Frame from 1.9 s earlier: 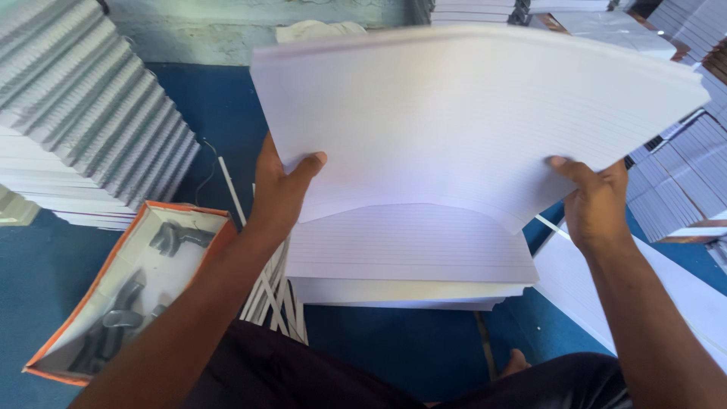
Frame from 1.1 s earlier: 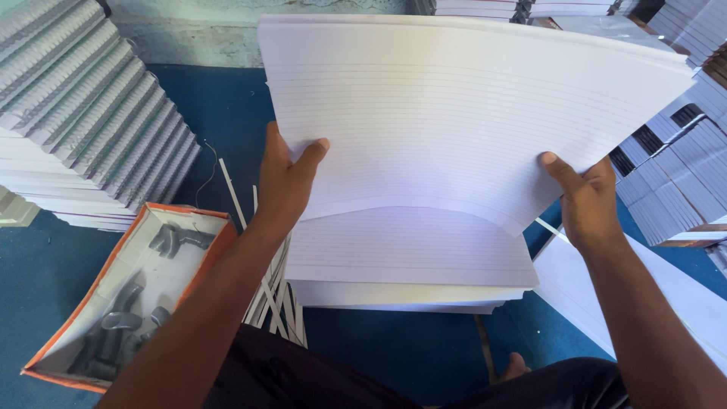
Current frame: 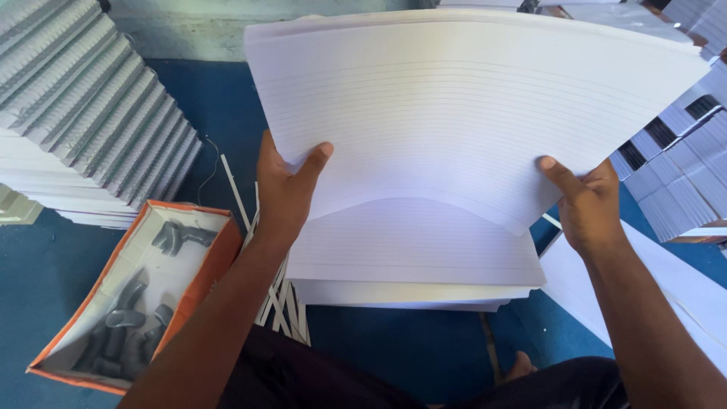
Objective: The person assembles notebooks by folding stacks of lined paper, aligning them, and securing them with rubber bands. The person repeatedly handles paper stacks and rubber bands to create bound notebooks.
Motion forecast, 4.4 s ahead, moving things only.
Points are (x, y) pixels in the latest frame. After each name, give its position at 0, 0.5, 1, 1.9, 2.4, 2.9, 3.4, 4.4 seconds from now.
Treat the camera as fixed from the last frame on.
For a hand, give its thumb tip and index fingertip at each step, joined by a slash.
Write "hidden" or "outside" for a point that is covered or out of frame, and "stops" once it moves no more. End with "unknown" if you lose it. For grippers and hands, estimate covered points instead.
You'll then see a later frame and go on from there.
sheaf of lined paper: (438, 114) (437, 115) (436, 163) (425, 207) (424, 204) (426, 207) (430, 209) (420, 214)
left hand: (327, 146)/(304, 127) (327, 138)/(306, 122) (331, 146)/(326, 145) (338, 190)/(327, 193) (325, 181)/(317, 193) (336, 186)/(326, 197) (335, 202)/(307, 186) (328, 194)/(303, 180)
right hand: (542, 165)/(556, 139) (537, 166)/(554, 147) (528, 149)/(542, 140) (503, 195)/(512, 193) (511, 185)/(520, 191) (510, 189)/(519, 190) (512, 191)/(518, 191) (505, 201)/(520, 179)

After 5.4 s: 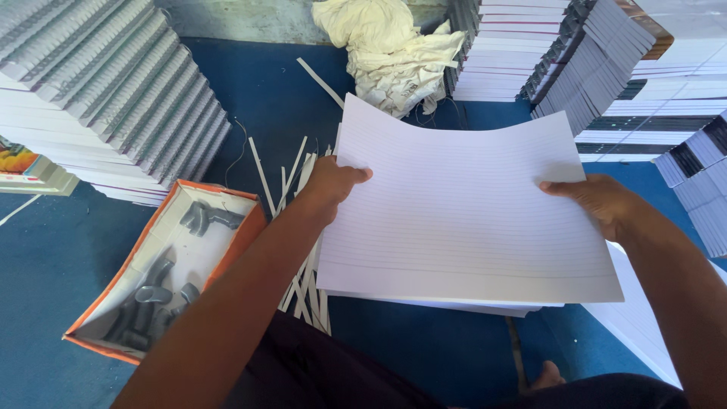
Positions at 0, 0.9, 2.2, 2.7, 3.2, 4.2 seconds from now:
sheaf of lined paper: (461, 208) (502, 119) (502, 115) (503, 98) (494, 109) (473, 175)
left hand: (369, 171)/(359, 169) (382, 137)/(367, 119) (389, 141)/(361, 123) (388, 135)/(374, 130) (386, 149)/(361, 131) (390, 145)/(368, 152)
right hand: (538, 186)/(550, 185) (618, 157)/(636, 139) (596, 169)/(628, 151) (605, 167)/(630, 154) (583, 173)/(613, 156) (555, 171)/(563, 169)

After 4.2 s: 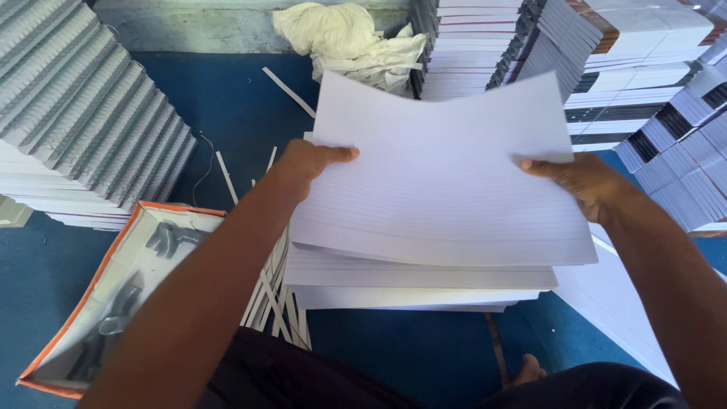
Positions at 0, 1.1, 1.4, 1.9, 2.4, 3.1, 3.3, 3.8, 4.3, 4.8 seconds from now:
sheaf of lined paper: (441, 176) (427, 185) (430, 185) (440, 186) (569, 181) outside (726, 288) (702, 298) (683, 298) (671, 300)
left hand: (357, 154)/(336, 162) (322, 172)/(315, 178) (320, 178)/(311, 180) (326, 162)/(317, 165) (446, 124)/(433, 121) (625, 184)/(609, 180) (627, 205)/(613, 200) (616, 223)/(598, 216) (596, 227)/(581, 222) (586, 232)/(570, 227)
right hand: (517, 166)/(527, 163) (538, 188)/(540, 198) (542, 189)/(545, 196) (564, 171)/(563, 181) (723, 187)/(719, 193) outside outside outside outside outside

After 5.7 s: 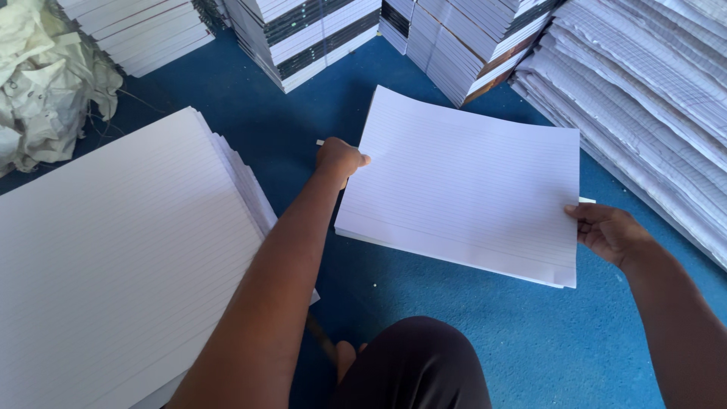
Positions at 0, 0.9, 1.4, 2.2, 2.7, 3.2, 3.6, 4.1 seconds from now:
sheaf of lined paper: (466, 185) (466, 185) (465, 186) (463, 187) (464, 187) (464, 185) (463, 186) (446, 178)
left hand: (369, 158)/(356, 156) (368, 158)/(355, 155) (369, 160)/(355, 157) (366, 147)/(354, 154) (364, 150)/(355, 155) (364, 153)/(356, 155) (370, 152)/(360, 154) (387, 158)/(371, 145)
right hand: (567, 205)/(563, 209) (563, 209)/(568, 213) (562, 209)/(568, 213) (577, 181)/(570, 210) (591, 173)/(565, 213) (577, 170)/(561, 212) (572, 176)/(561, 211) (496, 266)/(520, 195)

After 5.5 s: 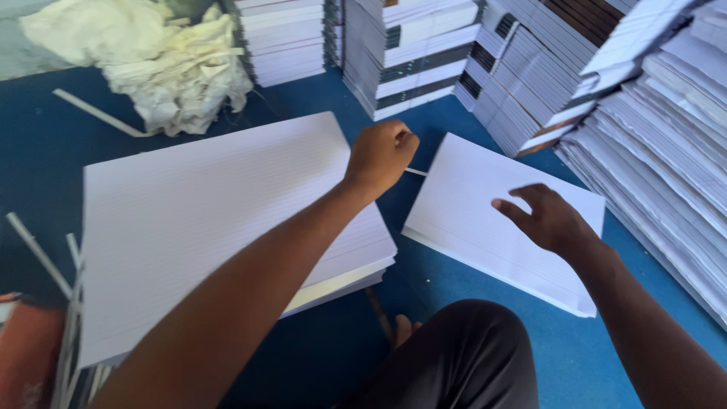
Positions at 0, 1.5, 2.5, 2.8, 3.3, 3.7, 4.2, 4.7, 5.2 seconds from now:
long white paper strip: hidden hidden (61, 320) (7, 292) outside (156, 134) (344, 149) (462, 170) (508, 192)
left hand: (412, 139)/(408, 148) (65, 300)/(74, 297) (62, 293)/(61, 293) (6, 237)/(12, 244) (13, 159)/(14, 167) (160, 136)/(175, 144) (340, 158)/(336, 164) (418, 170)/(417, 169) (447, 168)/(449, 166)
right hand: (497, 205)/(516, 198) (129, 246)/(171, 246) (142, 263)/(170, 242) (145, 265)/(175, 242) (135, 224)/(157, 196) (233, 104)/(232, 111) (420, 121)/(416, 133) (566, 172)/(558, 181) (609, 224)/(600, 227)

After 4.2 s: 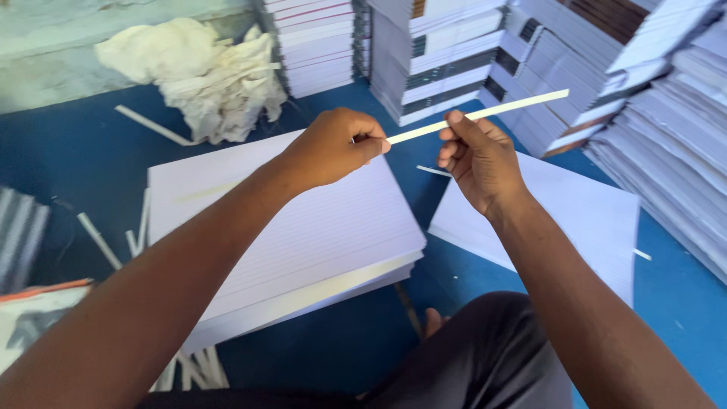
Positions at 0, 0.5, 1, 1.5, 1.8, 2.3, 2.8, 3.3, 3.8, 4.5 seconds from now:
long white paper strip: (389, 141) (493, 162) (536, 186) (538, 197) stops
left hand: (387, 147)/(382, 154) (452, 163)/(450, 162) (476, 165)/(477, 163) (467, 170)/(469, 173) (461, 169)/(462, 165) (457, 171)/(459, 157) (456, 171)/(457, 159) (454, 167)/(453, 165) (458, 170)/(456, 173) (468, 171)/(452, 172)
right hand: (456, 115)/(452, 125) (594, 161)/(586, 170) (639, 215)/(630, 218) (639, 229)/(637, 233) (640, 233)/(639, 239) (635, 233)/(639, 243) (631, 236)/(635, 246) (628, 237)/(687, 253) (625, 237)/(634, 245) (629, 240)/(634, 253)

